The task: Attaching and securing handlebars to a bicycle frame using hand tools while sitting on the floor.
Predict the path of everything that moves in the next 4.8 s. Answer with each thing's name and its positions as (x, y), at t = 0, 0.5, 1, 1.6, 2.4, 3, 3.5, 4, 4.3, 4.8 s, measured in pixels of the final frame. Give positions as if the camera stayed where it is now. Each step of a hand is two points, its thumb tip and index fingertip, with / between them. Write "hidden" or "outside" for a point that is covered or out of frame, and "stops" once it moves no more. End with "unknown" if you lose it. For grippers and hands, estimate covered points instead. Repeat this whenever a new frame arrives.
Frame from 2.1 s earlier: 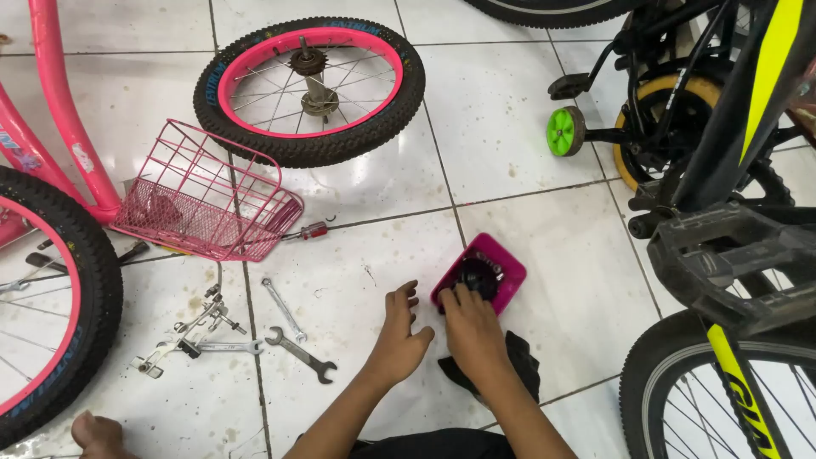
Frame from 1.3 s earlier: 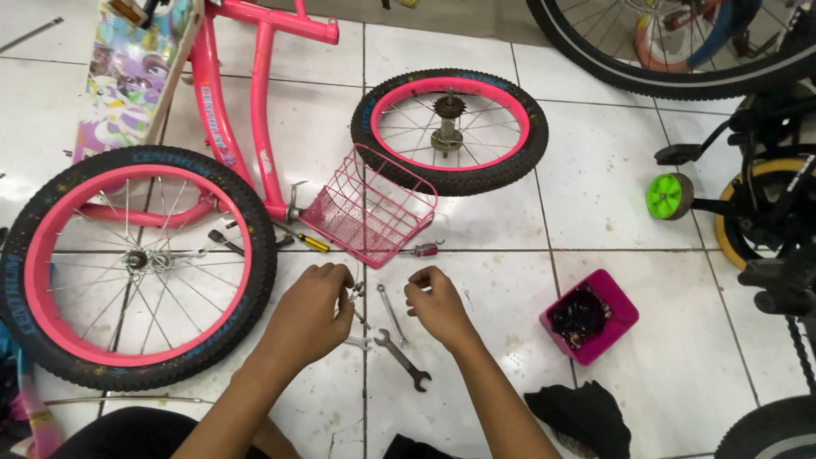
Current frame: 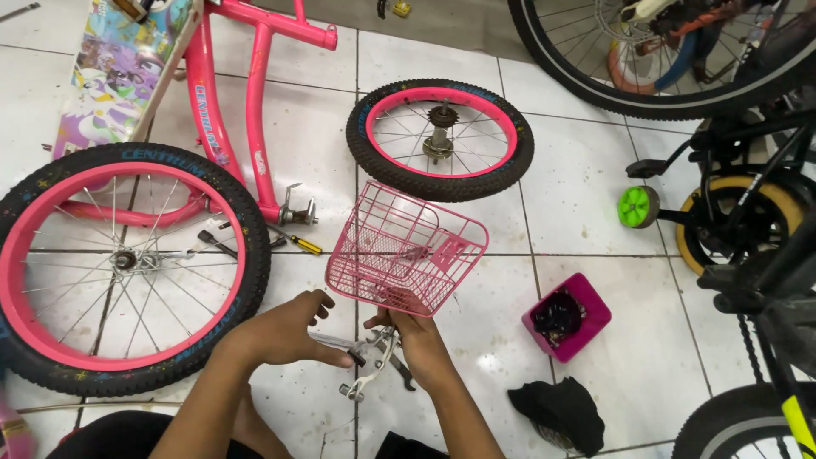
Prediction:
pink wire basket: (405, 251) (480, 253) (537, 246) (562, 238) stops
white brake caliper: (376, 360) (424, 362) (464, 323) (489, 311) stops
silver combination wrench: (334, 342) (334, 342) (334, 342) (359, 337) (363, 325) (366, 309) (366, 306) (369, 310) (373, 314) (406, 333)
slim silver wrench: (398, 305) (398, 305) (398, 305) (398, 305) (398, 305) (398, 305) (398, 305) (402, 299) (407, 313) (437, 304)
dark open-end wrench: (402, 370) (402, 370) (402, 370) (402, 370) (408, 337) (413, 338) (413, 328) (414, 316) (413, 318) (434, 314)
left hand: (352, 364)/(331, 308) (428, 388)/(436, 345) (429, 323)/(423, 321) (324, 324)/(343, 327) (350, 344)/(349, 337) (373, 286)/(376, 294) (372, 287)/(376, 292) (375, 295)/(375, 292) (380, 299)/(379, 295) (406, 317)/(403, 318)
right hand: (392, 298)/(383, 312) (451, 321)/(439, 305) (499, 294)/(497, 283) (514, 296)/(529, 271) (412, 346)/(412, 314) (424, 358)/(422, 349) (417, 327)/(420, 325) (413, 322)/(416, 313) (419, 341)/(423, 332) (425, 327)/(416, 327)

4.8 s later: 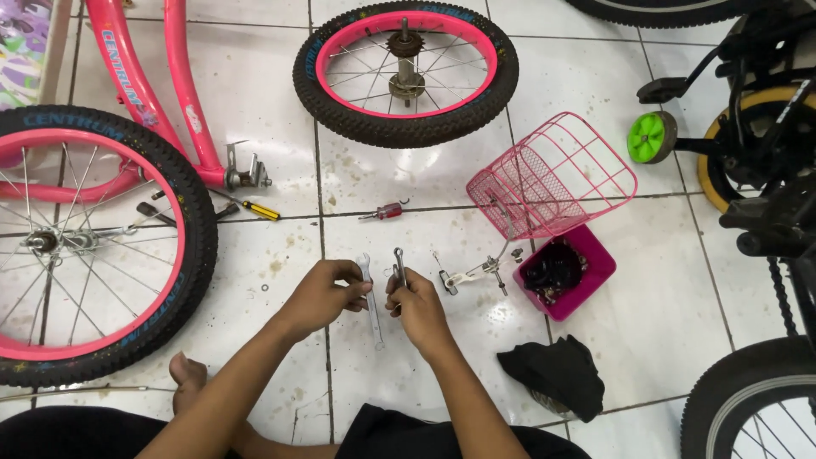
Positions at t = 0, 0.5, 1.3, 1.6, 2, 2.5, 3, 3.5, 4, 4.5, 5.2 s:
silver combination wrench: (371, 301) (398, 301) (461, 322) (481, 328) stops
slim silver wrench: (400, 268) (414, 304) (471, 321) (488, 326) stops
dark open-end wrench: (403, 278) (419, 310) (478, 317) (498, 320) stops
pink-rimmed front wheel: (51, 242) (51, 242) (51, 242) (51, 242) (51, 242) (51, 242) (51, 242) (48, 243) (30, 240) outside outside
pink bicycle frame: (147, 57) (147, 57) (147, 57) (147, 57) (147, 57) (147, 57) (147, 57) (147, 57) (147, 57) (147, 57) (148, 35)
left hand: (369, 284)/(369, 284) (385, 288)/(388, 303) (426, 341)/(435, 328) (337, 337)/(338, 322) (159, 362)/(155, 318) outside (20, 396)/(30, 356) (72, 246)/(36, 227) (24, 232)/(23, 220) outside outside
right hand: (394, 292)/(385, 293) (402, 322)/(407, 324) (448, 317)/(473, 325) (333, 337)/(332, 321) (147, 397)/(166, 350) outside (86, 411)/(131, 362) (140, 235)/(199, 209) (161, 249)/(190, 233) (204, 248)/(198, 229) (239, 191)/(225, 141)

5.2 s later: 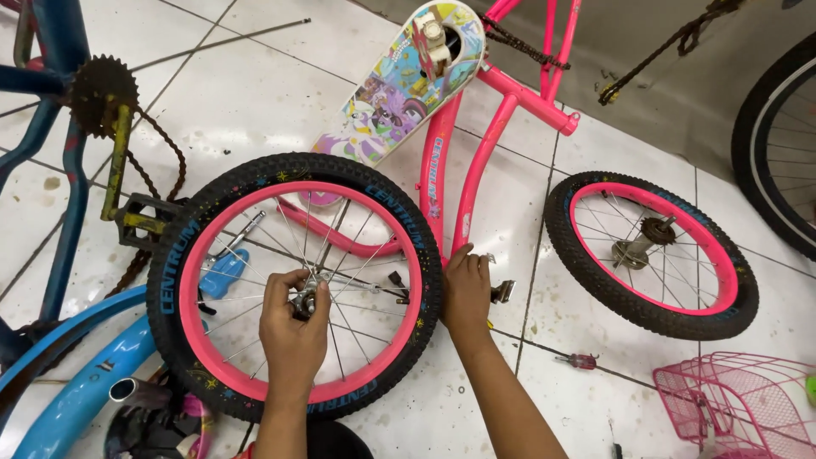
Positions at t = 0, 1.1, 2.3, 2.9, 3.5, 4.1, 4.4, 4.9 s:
pink-rimmed front wheel: (301, 288) (321, 290) (634, 332) (634, 274) (633, 258) stops
pink bicycle frame: (462, 150) (492, 197) (452, 202) (445, 204) (453, 214) (453, 211) (453, 217) (484, 229)
left hand: (322, 285)/(313, 279) (349, 304)/(342, 299) (462, 384)/(461, 358) (447, 392)/(446, 373) (455, 395)/(442, 377) (348, 328)/(345, 301) (336, 323)/(347, 309) (360, 348)/(364, 341)
right hand: (449, 283)/(468, 244) (459, 370)/(480, 330) (644, 431)/(652, 438) (637, 348)/(641, 357) (490, 361)/(494, 336) (423, 376)/(448, 361) (429, 379)/(446, 371) (514, 393)/(516, 380)

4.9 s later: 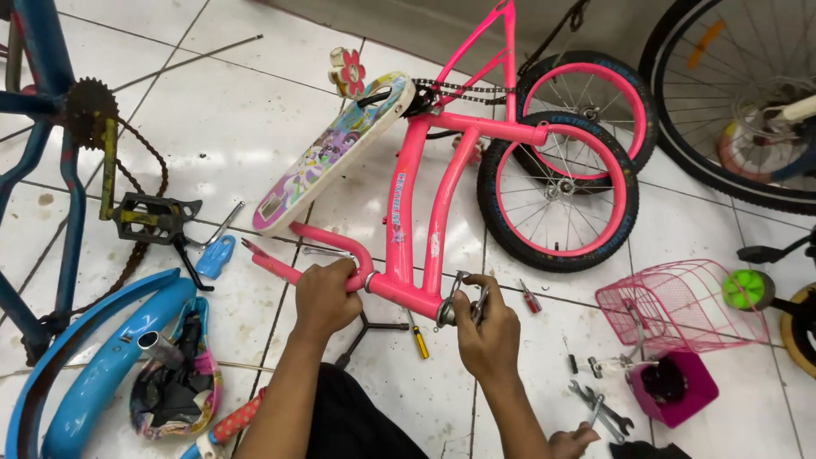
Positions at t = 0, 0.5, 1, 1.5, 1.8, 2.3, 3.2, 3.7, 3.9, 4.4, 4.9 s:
pink bicycle frame: (427, 181) (445, 188) (448, 185) (445, 197) (441, 199) (438, 203) (431, 201) (429, 206) stops
left hand: (340, 296)/(342, 288) (388, 286)/(376, 284) (421, 296)/(412, 288) (426, 300)/(417, 251) (413, 288)/(399, 252) (427, 303)/(391, 279) (388, 296)/(361, 271) (379, 316)/(371, 276) (380, 324)/(386, 278) (388, 319)/(390, 251) (374, 307)/(369, 249)
right hand: (460, 294)/(464, 288) (487, 307)/(508, 276) (500, 242)/(510, 240) (534, 282)/(515, 268) (507, 276)/(508, 300) (535, 347)/(517, 266) (511, 314)/(509, 272) (509, 280)/(500, 268) (520, 270)/(508, 251) (505, 274)/(484, 274) (511, 270)/(477, 273)

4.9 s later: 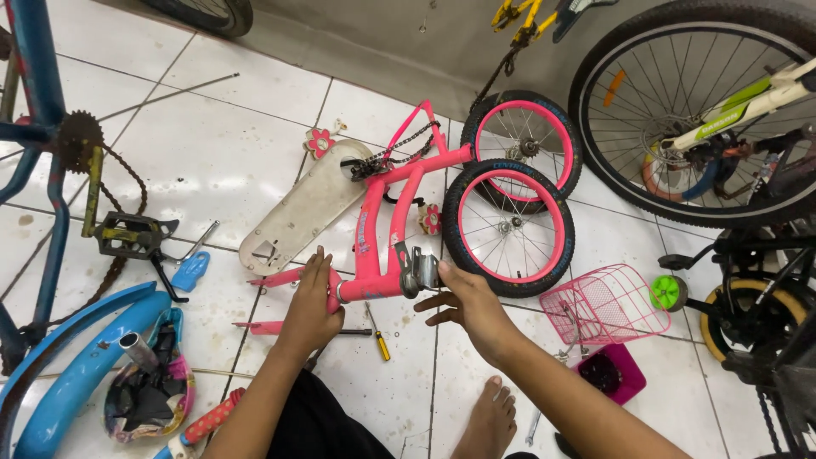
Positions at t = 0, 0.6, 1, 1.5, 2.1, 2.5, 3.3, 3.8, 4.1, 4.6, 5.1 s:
blue handlebar with red grips: (181, 444) (181, 444) (181, 444) (181, 444) (181, 444) (181, 444) outside outside outside (156, 441) (251, 373)
left hand: (336, 310)/(331, 258) (334, 309)/(329, 255) (333, 316)/(325, 259) (145, 374)/(147, 342) outside/(119, 431) outside/(106, 431) outside/(100, 421) outside outside (102, 437)/(114, 438) (252, 372)/(261, 365)
right hand: (441, 265)/(418, 271) (424, 269)/(413, 238) (420, 273)/(413, 247) (219, 365)/(201, 365) (118, 432)/(98, 422) (107, 418)/(92, 412) (205, 406)/(200, 395) (193, 396)/(211, 392) (209, 380)/(228, 378) (237, 309)/(272, 315) (363, 201)/(333, 196)

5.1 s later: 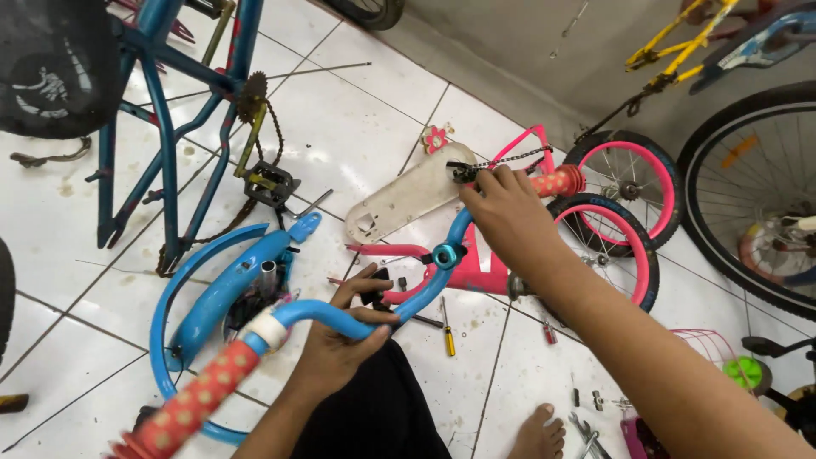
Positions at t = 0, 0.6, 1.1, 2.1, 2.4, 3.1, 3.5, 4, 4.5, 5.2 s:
blue handlebar with red grips: (376, 328) (480, 298) (526, 294) (558, 298) (549, 293) (555, 295) (561, 301) (553, 292) (547, 294) (546, 296)
left hand: (388, 326)/(399, 322) (488, 307)/(490, 302) (542, 302)/(540, 302) (550, 344)/(578, 311) outside (565, 316)/(552, 261) (585, 332)/(585, 276) (571, 315)/(551, 257) (551, 323)/(551, 255) (559, 319)/(547, 250)
right hand: (498, 204)/(472, 193) (539, 234)/(548, 218) (550, 221)/(558, 205) (557, 245)/(591, 226) (549, 245)/(570, 232) (554, 241)/(547, 248) (572, 247)/(543, 248) (562, 249)/(521, 272) (558, 252)/(537, 274) (557, 248)/(538, 285)

